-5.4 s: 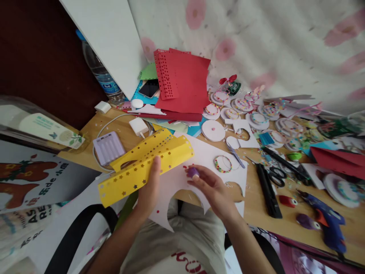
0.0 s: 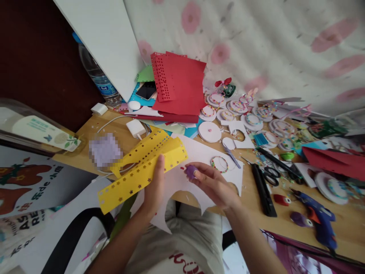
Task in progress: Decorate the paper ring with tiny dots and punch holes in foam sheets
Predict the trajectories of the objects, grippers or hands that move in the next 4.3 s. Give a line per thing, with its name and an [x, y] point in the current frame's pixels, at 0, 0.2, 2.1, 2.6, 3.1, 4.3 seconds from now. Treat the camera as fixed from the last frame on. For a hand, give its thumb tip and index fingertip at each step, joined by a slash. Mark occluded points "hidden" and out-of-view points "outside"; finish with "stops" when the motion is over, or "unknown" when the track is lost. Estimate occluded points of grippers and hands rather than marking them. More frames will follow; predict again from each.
yellow perforated sheet: hidden [141, 167] [150, 173] [151, 176] hidden [142, 161]
small purple craft punch: [191, 172] [202, 163] [194, 171] [191, 167] [192, 169] [207, 162]
right hand: [195, 171]/[189, 166] [201, 165]/[199, 159] [199, 169]/[192, 165] [191, 171]/[190, 164] [195, 167]/[188, 163] [212, 155]/[199, 160]

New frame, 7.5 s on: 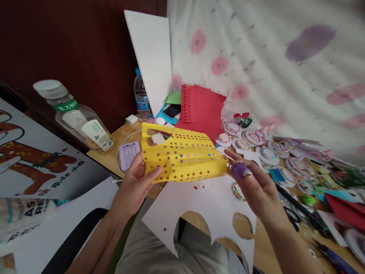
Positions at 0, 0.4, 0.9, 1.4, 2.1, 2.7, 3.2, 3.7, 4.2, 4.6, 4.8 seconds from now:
yellow perforated sheet: [181, 155] [182, 160] [186, 150] [217, 171] [222, 197] [209, 227] [224, 244] [213, 227] [194, 208] [211, 247] outside
small purple craft punch: [240, 170] [240, 173] [285, 161] [327, 184] hidden [263, 226] [293, 231] [331, 238] [285, 235] [257, 234] [245, 219]
left hand: [163, 164]/[157, 144] [152, 155]/[151, 142] [150, 146]/[150, 143] [180, 176]/[150, 116] [182, 197]/[180, 174] [169, 208]/[170, 190] [157, 212]/[164, 200] [175, 204]/[181, 199] [160, 237]/[170, 180] [189, 224]/[186, 231] [201, 234]/[184, 239]
right hand: [244, 175]/[233, 165] [242, 175]/[235, 165] [297, 165]/[278, 150] [343, 184]/[317, 166] outside outside/[229, 195] [308, 246]/[262, 228] outside/[269, 225] [246, 236]/[228, 239] [215, 242]/[221, 249] [207, 237]/[226, 246]

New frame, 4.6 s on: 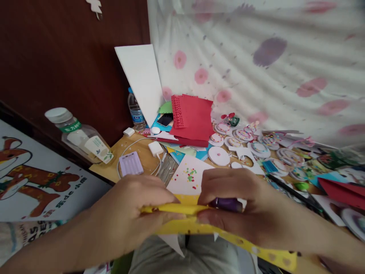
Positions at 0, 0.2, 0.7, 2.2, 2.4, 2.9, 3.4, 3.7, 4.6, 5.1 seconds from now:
yellow perforated sheet: [197, 221] [201, 243] [182, 240] [212, 258] [213, 261] [207, 261] [188, 248] [194, 258] [202, 255] [207, 254]
small purple craft punch: [228, 204] [220, 195] [230, 203] [221, 223] [217, 223] [219, 220] [260, 232] [244, 206] [221, 213] [220, 208]
left hand: [179, 207]/[180, 215] [187, 211]/[177, 221] [177, 200]/[164, 215] [198, 244]/[178, 244] [203, 255]/[180, 242] [204, 247]/[181, 247] [178, 212]/[165, 222] [196, 222]/[179, 233] [211, 217]/[202, 229] [212, 213]/[204, 225]
right hand: [198, 215]/[203, 221] [192, 212]/[208, 219] [209, 221]/[226, 225] [213, 253]/[220, 253] [208, 252]/[218, 250] [204, 249]/[219, 248] [243, 247]/[262, 254] [249, 216]/[228, 198] [227, 224]/[209, 212] [223, 213]/[207, 201]

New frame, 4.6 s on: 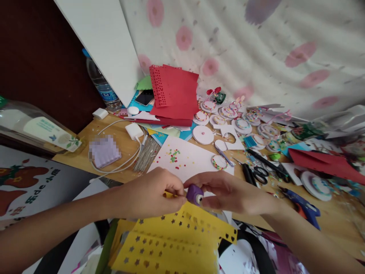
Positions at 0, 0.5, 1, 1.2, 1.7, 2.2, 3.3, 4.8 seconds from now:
yellow perforated sheet: [171, 240] [177, 237] [178, 234] [176, 234] [174, 231] [169, 229] [166, 238] [181, 232]
small purple craft punch: [194, 194] [194, 189] [195, 187] [194, 187] [190, 185] [182, 190] [184, 195] [175, 200]
left hand: [184, 199]/[174, 212] [186, 195]/[177, 208] [186, 193]/[178, 206] [185, 192]/[176, 206] [179, 188]/[176, 199] [171, 189]/[170, 197] [175, 191]/[175, 200] [178, 215]/[180, 201]
right hand: [199, 205]/[183, 194] [195, 194]/[182, 183] [199, 192]/[184, 177] [198, 192]/[183, 178] [192, 191]/[180, 178] [184, 199]/[171, 183] [183, 205]/[178, 195] [186, 194]/[183, 199]

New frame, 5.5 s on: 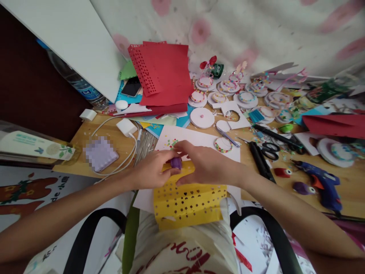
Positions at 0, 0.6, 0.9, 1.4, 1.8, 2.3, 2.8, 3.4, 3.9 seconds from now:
yellow perforated sheet: [187, 198] [182, 187] [182, 184] [182, 183] [183, 187] [186, 190] [189, 194] [187, 192] [185, 189]
small purple craft punch: [176, 163] [172, 150] [163, 139] [174, 151] [176, 152] [175, 155] [175, 162] [176, 160] [175, 149]
left hand: [177, 168]/[181, 164] [176, 156]/[177, 150] [168, 143]/[169, 141] [175, 149]/[182, 149] [178, 151]/[182, 151] [181, 162]/[180, 160] [181, 170]/[181, 164] [180, 168]/[181, 163] [178, 154]/[178, 149]
right hand: [178, 181]/[175, 156] [188, 155]/[187, 158] [185, 155]/[186, 160] [186, 158]/[191, 164] [186, 161]/[191, 168] [184, 161]/[193, 167] [187, 163]/[187, 168] [182, 179]/[181, 158] [184, 157]/[183, 153]

